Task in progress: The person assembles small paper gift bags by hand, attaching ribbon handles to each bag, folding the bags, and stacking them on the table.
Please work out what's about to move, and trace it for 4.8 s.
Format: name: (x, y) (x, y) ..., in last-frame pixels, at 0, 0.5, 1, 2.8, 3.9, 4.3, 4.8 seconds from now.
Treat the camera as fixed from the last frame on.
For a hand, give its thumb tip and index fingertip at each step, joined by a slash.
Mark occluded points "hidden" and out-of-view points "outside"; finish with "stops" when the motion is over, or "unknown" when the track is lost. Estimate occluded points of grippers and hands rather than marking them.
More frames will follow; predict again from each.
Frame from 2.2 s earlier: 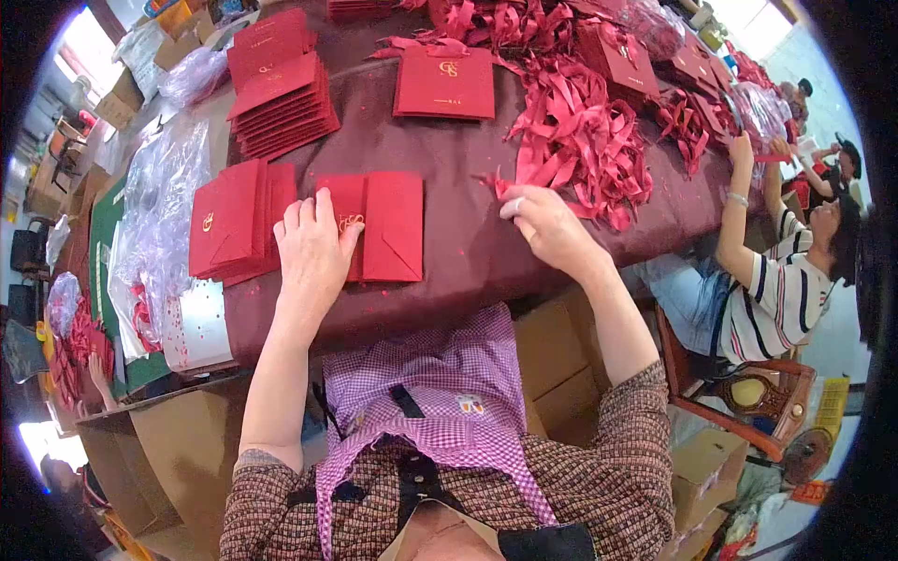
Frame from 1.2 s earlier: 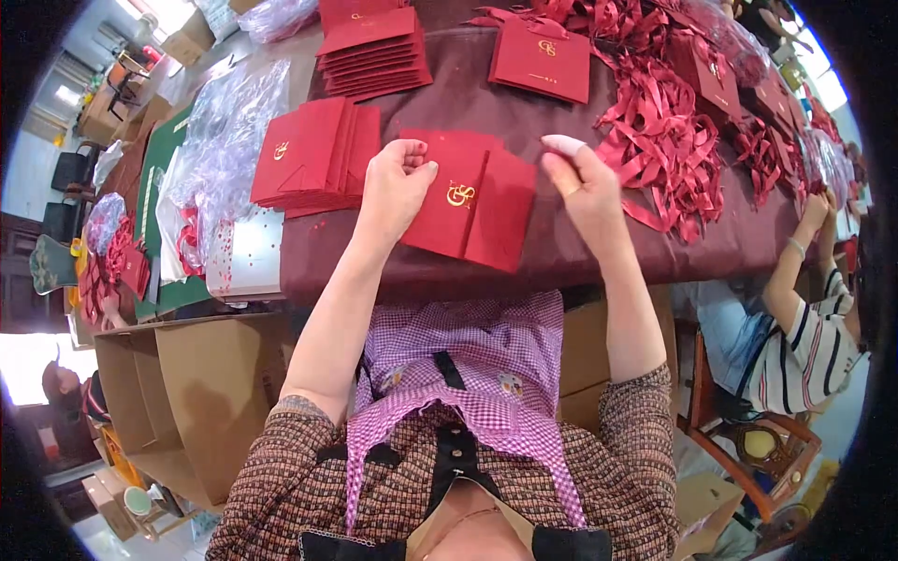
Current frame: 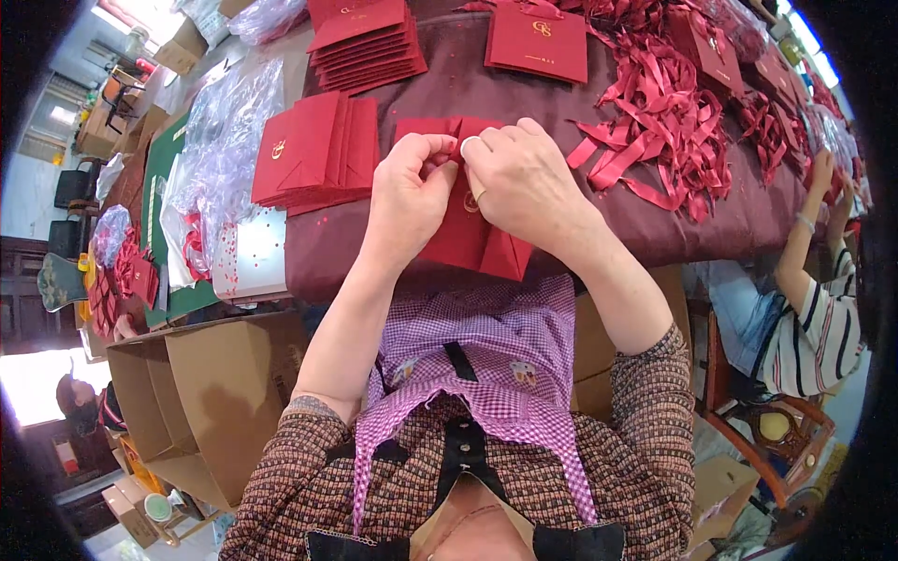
red paper gift bag with gold logo: (471, 217) (483, 217) (489, 217) (472, 175) (480, 161) (491, 152) (506, 154)
red satin ribbon handle: (581, 151) (581, 153) (502, 176) (502, 126) (502, 130) (505, 130) (525, 143)
left hand: (451, 165)/(453, 145) (449, 172)/(462, 156) (450, 173)/(454, 169) (419, 157)/(403, 164) (438, 169)/(446, 162) (449, 176)/(457, 166) (464, 208)/(469, 201)
right hand: (472, 165)/(482, 163) (484, 179)/(493, 171) (496, 156)/(497, 133) (647, 183)/(591, 128) (461, 196)/(474, 193) (461, 198)/(476, 195) (484, 219)/(499, 211)

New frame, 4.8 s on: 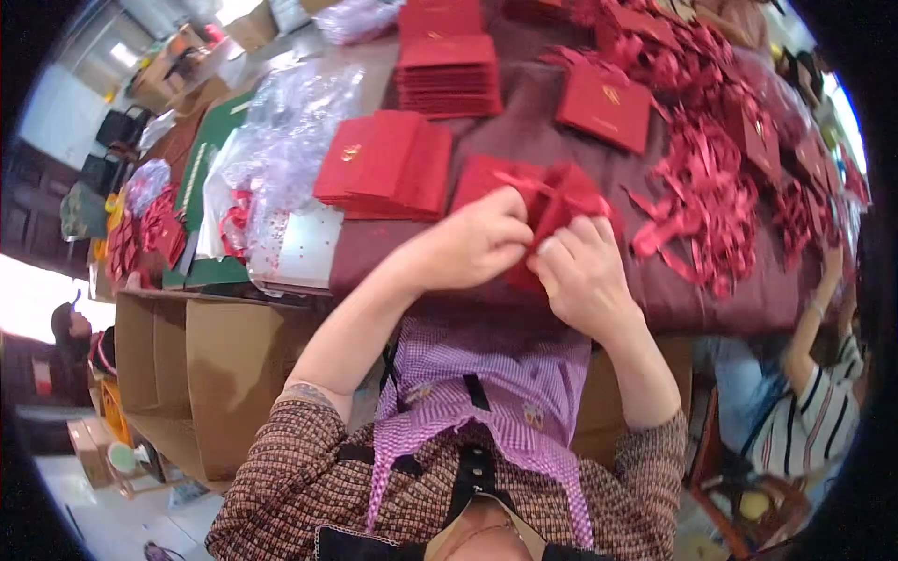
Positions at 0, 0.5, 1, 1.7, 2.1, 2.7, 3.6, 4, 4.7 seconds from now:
red paper gift bag with gold logo: (564, 210) (548, 311) (556, 312) (551, 300) (510, 245) (514, 222) (529, 233) (524, 237) (523, 254)
red satin ribbon handle: (582, 203) (563, 316) (543, 272) (555, 253) (496, 186) (406, 173) (439, 167) (480, 178) (490, 185)
red satin ribbon handle: hidden hidden hidden hidden hidden hidden (616, 200) (630, 202) (634, 207)
left hand: (519, 252)/(524, 246) (522, 284)/(528, 280) (472, 208)/(480, 214) (519, 267)/(533, 258) (471, 205)/(480, 184) (457, 181)/(453, 171) (478, 195)/(480, 172) (499, 211)/(500, 191) (505, 227)/(507, 204)
right hand: (533, 265)/(549, 260) (560, 286)/(560, 270) (579, 283)/(585, 279) (600, 199)/(600, 210) (550, 328)/(571, 241) (558, 284)/(557, 248) (623, 169)/(623, 159) (536, 221)/(543, 213) (532, 227)/(545, 224)

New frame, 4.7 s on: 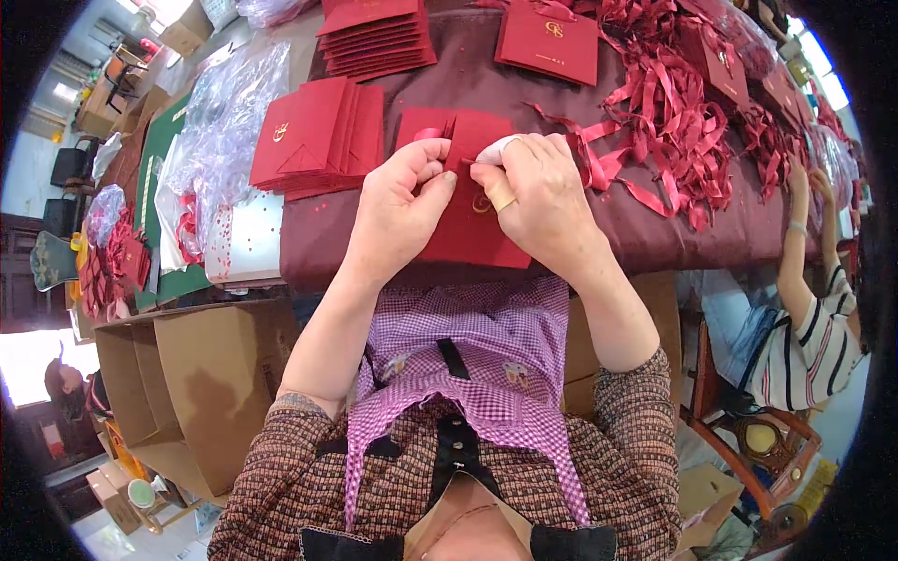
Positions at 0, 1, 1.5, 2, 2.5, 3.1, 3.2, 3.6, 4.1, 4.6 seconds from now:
red paper gift bag with gold logo: (474, 203) (475, 225) (498, 230) (505, 228) (490, 264) (487, 256) (498, 249) (513, 233) (470, 186) (473, 181)
red satin ribbon handle: (427, 135) (438, 145) (446, 156) (455, 153) (425, 213) (388, 290) (398, 256) (390, 257) (381, 258) (373, 258)
red satin ribbon handle: (592, 137) (590, 145) (588, 139) (539, 211) (524, 226) (505, 223) (475, 180) (535, 200) (511, 161) (511, 135)
left hand: (449, 177)/(449, 152) (452, 187)/(459, 160) (466, 197)/(477, 174) (467, 196)/(476, 185) (455, 194)/(470, 193) (437, 162)/(444, 173) (399, 141)/(407, 146) (453, 218)/(443, 203) (414, 177)/(404, 168) (414, 173)/(404, 175)
right hand: (479, 172)/(493, 167) (486, 178)/(500, 179) (499, 184)/(508, 183) (518, 168)/(514, 141) (510, 187)/(496, 180) (512, 185)/(499, 181) (522, 186)/(510, 179) (512, 156)/(502, 144) (574, 231)/(578, 198) (682, 143)/(686, 122)

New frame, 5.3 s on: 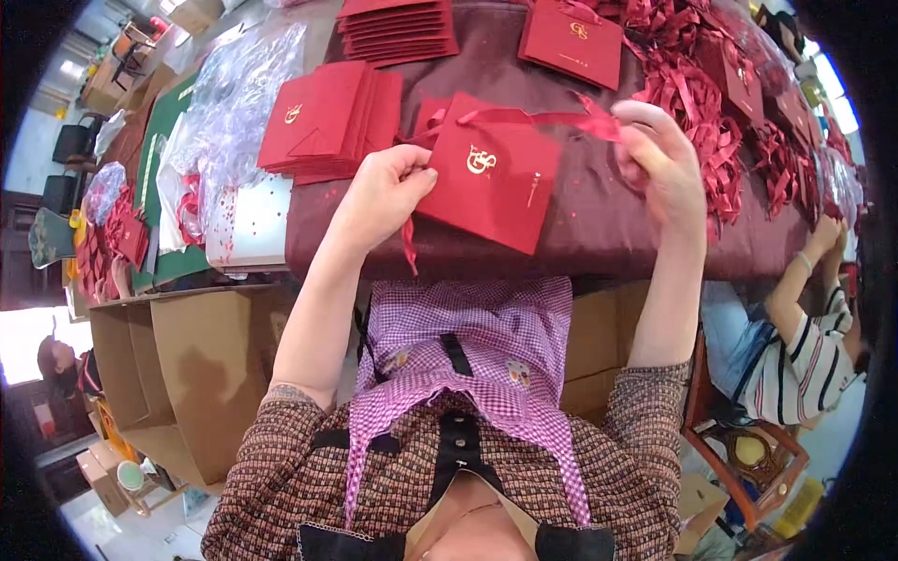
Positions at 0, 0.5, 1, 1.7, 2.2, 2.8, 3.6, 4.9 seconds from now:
red paper gift bag with gold logo: (491, 173) (509, 170) (509, 166) (522, 161) (530, 153) (533, 224) (541, 285) (519, 225)
red satin ribbon handle: (408, 241) (428, 239) (431, 245) (440, 258) hidden hidden hidden hidden
red satin ribbon handle: (540, 119) (535, 121) (510, 136) (523, 138) (533, 139) (539, 243) (534, 245) (503, 160)
left hand: (435, 173)/(438, 164) (449, 185)/(459, 163) (456, 191)/(463, 162) (467, 201)/(475, 173) (472, 198)/(483, 175) (489, 236)/(493, 226) (407, 148)/(419, 145) (448, 173)/(460, 197)
right hand: (630, 131)/(620, 117) (579, 181)/(580, 166) (514, 201)/(513, 190) (500, 201)/(510, 199) (495, 196)/(509, 194) (532, 224)/(533, 174) (557, 231)/(561, 233) (590, 185)/(597, 150)

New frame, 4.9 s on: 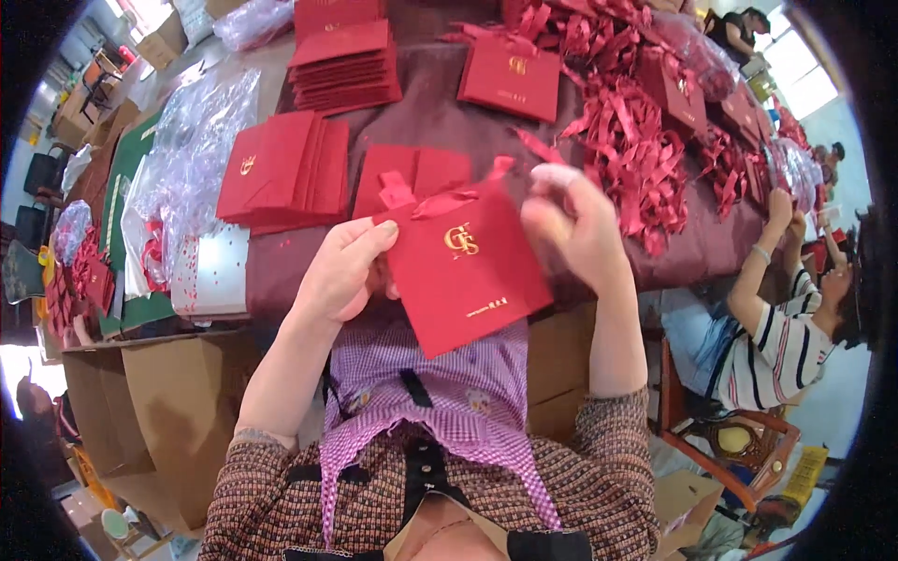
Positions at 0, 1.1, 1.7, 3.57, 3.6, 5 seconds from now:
red paper gift bag with gold logo: (464, 264) (511, 74) stops
red paper gift bag with gold logo: (414, 180) (417, 201) (450, 222) (440, 246) (440, 246) (436, 269)
red satin ribbon handle: (446, 202) (508, 39) stops
red satin ribbon handle: (540, 147) (551, 164) (557, 182) (555, 202) (554, 203) (547, 217)
left hand: (392, 222)/(405, 243) (416, 216)/(386, 185) (407, 204)/(389, 172) (413, 221)/(417, 191) (412, 223)/(416, 192) (423, 251)/(430, 220)
right hand: (527, 221)/(533, 186) (523, 114)/(532, 109) (479, 202)/(478, 186) (451, 218)/(459, 207) (453, 220)/(460, 209) (446, 238)/(453, 232)

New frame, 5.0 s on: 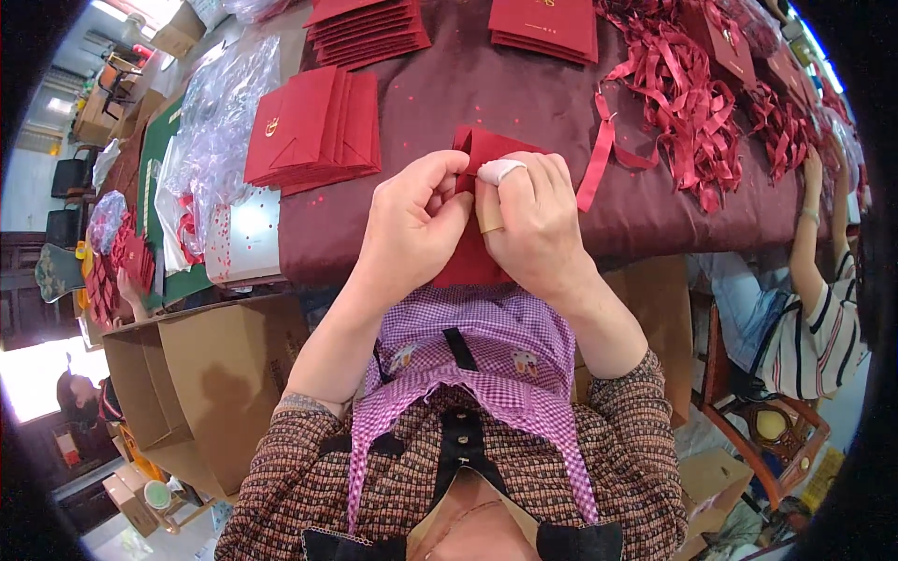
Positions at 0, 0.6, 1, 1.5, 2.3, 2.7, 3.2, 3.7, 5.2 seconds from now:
red paper gift bag with gold logo: (474, 217) (493, 218) (508, 228) (489, 219) (513, 169) (500, 144) (503, 149) (489, 154) (484, 148)
red satin ribbon handle: (596, 161) (596, 144) (528, 211) (480, 171) (537, 172) (514, 146) (515, 150) (493, 104) (480, 105)
left hand: (460, 199)/(466, 165) (462, 191)/(480, 167) (474, 202)/(479, 190) (385, 142)/(396, 140) (452, 162)/(444, 157) (440, 122)/(434, 122) (444, 126)/(446, 128) (448, 140)/(458, 131) (464, 150)/(461, 150)
right hand: (485, 183)/(492, 176) (506, 187)/(509, 175) (524, 169)/(507, 142) (544, 176)/(527, 166) (552, 115)/(530, 91) (577, 230)/(543, 215) (568, 202)/(567, 187) (478, 140)/(489, 135) (492, 157)/(489, 124)

